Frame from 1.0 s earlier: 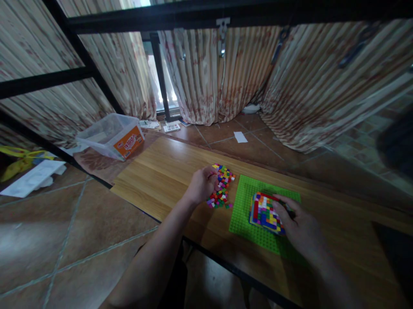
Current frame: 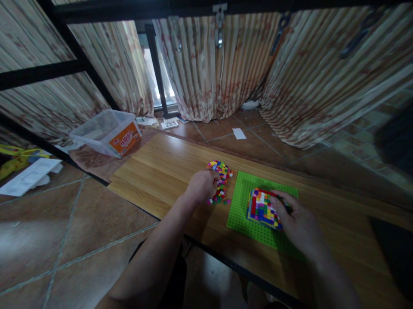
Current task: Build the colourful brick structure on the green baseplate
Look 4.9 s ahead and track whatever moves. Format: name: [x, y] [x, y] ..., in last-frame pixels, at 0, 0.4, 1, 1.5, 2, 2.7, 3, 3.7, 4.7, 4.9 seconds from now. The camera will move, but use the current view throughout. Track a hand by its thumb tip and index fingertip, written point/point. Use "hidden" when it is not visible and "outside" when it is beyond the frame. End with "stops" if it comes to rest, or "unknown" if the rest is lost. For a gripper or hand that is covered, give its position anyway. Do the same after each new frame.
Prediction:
left hand: [215, 182]/[219, 184] [221, 182]/[222, 185] [216, 175]/[220, 178] [216, 180]/[218, 180] [228, 204]/[227, 201] [224, 178]/[228, 181] [217, 178]/[223, 181] [215, 179]/[218, 178] [253, 196]/[257, 197] [255, 196]/[257, 197]

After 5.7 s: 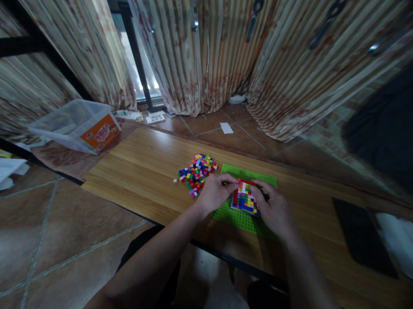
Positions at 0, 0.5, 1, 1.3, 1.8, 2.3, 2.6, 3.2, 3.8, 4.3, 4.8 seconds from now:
small white brick: hidden hidden hidden hidden hidden hidden hidden [232, 185] [241, 188] [241, 189] hidden
left hand: [239, 186]/[241, 187] [238, 186]/[240, 186] [237, 184]/[239, 186] [239, 182]/[238, 186] [239, 181]/[239, 184] [204, 174]/[210, 175] [206, 187]/[210, 187] [229, 187]/[233, 190] [240, 190]/[241, 192] stops

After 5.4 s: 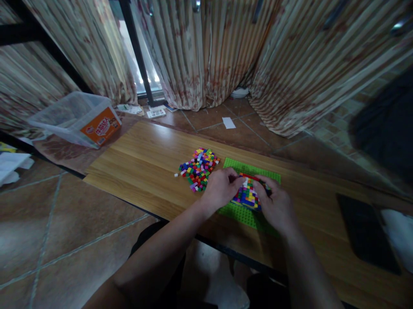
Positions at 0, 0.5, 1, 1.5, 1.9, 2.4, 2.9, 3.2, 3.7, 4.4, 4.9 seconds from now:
small red brick: [211, 186] [211, 186] [211, 186] [211, 187] [220, 179] [240, 180] [240, 180] hidden hidden hidden hidden
left hand: [244, 178]/[239, 184] [244, 179]/[240, 183] [215, 172]/[217, 175] [209, 187]/[214, 188] [217, 181]/[221, 184] [237, 183]/[242, 185] [236, 182]/[241, 184] [240, 178]/[240, 183] [240, 178]/[240, 182] [199, 182]/[205, 181] [202, 181]/[206, 181]

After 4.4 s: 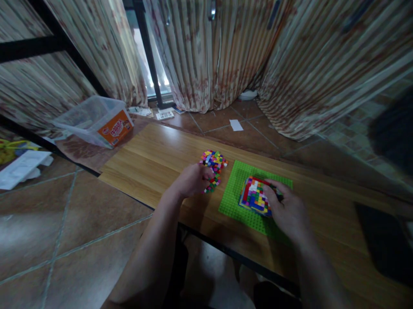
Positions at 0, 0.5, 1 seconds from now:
left hand: [207, 183]/[213, 183] [210, 183]/[214, 183] [219, 182]/[220, 183]

